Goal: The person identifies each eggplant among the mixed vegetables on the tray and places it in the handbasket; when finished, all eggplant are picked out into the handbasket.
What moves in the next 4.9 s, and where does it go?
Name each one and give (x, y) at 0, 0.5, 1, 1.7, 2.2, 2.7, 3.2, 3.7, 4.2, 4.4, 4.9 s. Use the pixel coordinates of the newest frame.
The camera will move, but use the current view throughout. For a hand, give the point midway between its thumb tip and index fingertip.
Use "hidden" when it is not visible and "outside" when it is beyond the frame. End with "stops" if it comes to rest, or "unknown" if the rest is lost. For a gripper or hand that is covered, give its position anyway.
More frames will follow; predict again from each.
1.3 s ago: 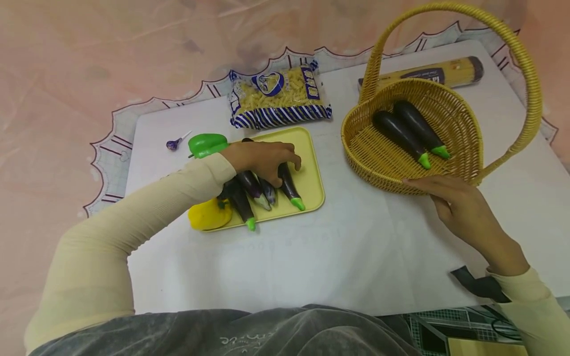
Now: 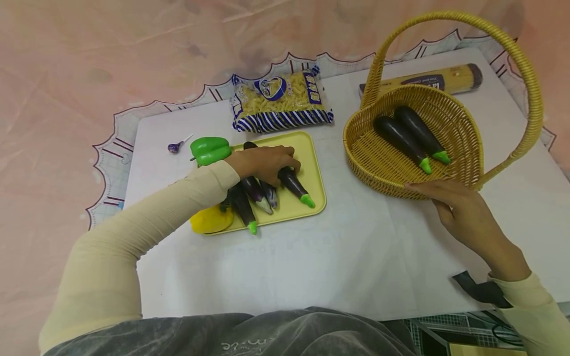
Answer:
dark eggplant with bright green stem: (290, 182) (292, 179) (295, 176) (299, 170) (304, 167) (310, 163) (317, 159) (327, 155) (336, 151) (340, 149) (351, 146)
left hand: (282, 181) (283, 178) (286, 176) (289, 170) (294, 167) (300, 163) (307, 161) (316, 157) (326, 152) (330, 149) (340, 146)

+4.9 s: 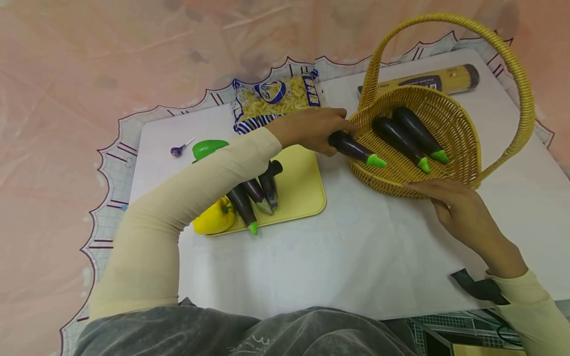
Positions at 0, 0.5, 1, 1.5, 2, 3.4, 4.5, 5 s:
dark eggplant with bright green stem: (349, 146) (361, 145) (369, 144) (381, 144) (388, 146) (402, 148) (397, 152) (396, 152)
left hand: (338, 147) (348, 145) (356, 143) (368, 143) (374, 142) (388, 143) (389, 145) (382, 147)

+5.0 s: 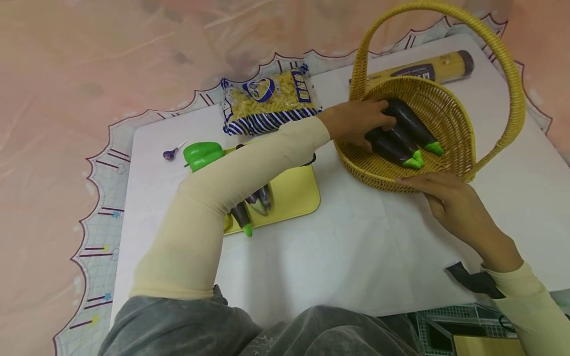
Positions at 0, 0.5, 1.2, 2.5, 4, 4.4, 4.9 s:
dark eggplant with bright green stem: (388, 147) (375, 147) stops
dark purple eggplant with grayish-purple stem: (264, 196) (264, 196) (264, 196) (255, 179) (259, 173) (263, 169) (272, 166)
left hand: (374, 142) (330, 143) (267, 164) (255, 173) (259, 167) (265, 164) (271, 160)

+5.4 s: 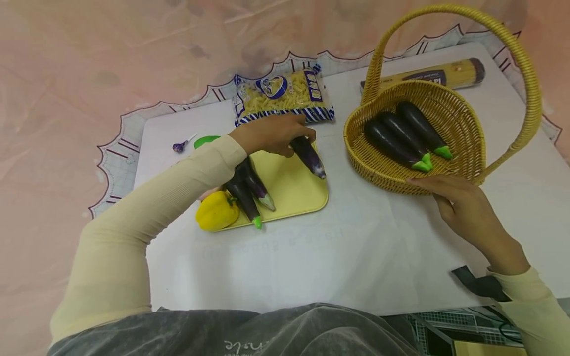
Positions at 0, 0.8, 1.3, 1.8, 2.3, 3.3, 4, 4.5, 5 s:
dark purple eggplant with grayish-purple stem: (307, 153) (331, 146) (350, 140) (366, 138) (382, 137) (402, 136) (419, 134) (427, 133) (430, 134)
left hand: (296, 152) (320, 142) (337, 135) (353, 134) (364, 130) (385, 127) (401, 128) (409, 123) (415, 121)

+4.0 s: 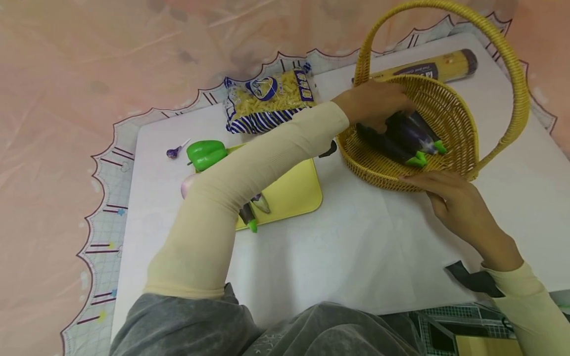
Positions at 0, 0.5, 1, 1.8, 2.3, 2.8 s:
dark purple eggplant with grayish-purple stem: (410, 131) (418, 129) (421, 130) (424, 129) (421, 130) (415, 126)
left hand: (392, 125) (400, 119) (406, 117) (412, 113) (411, 113) (402, 108)

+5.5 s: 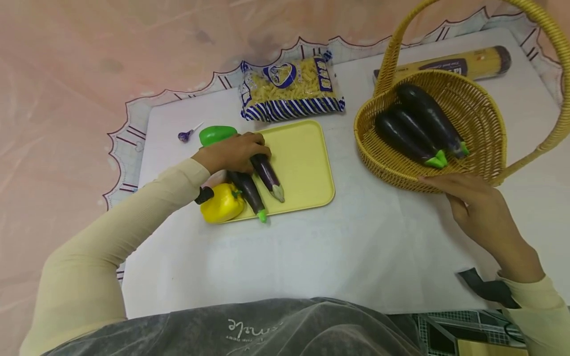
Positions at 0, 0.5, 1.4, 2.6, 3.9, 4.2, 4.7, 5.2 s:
purple eggplant with pale green stem: (265, 172) (266, 170) (274, 163) (296, 153) (333, 141) (341, 137) (367, 131) (390, 127)
left hand: (256, 165) (255, 164) (263, 158) (281, 148) (317, 136) (325, 132) (351, 124) (371, 122)

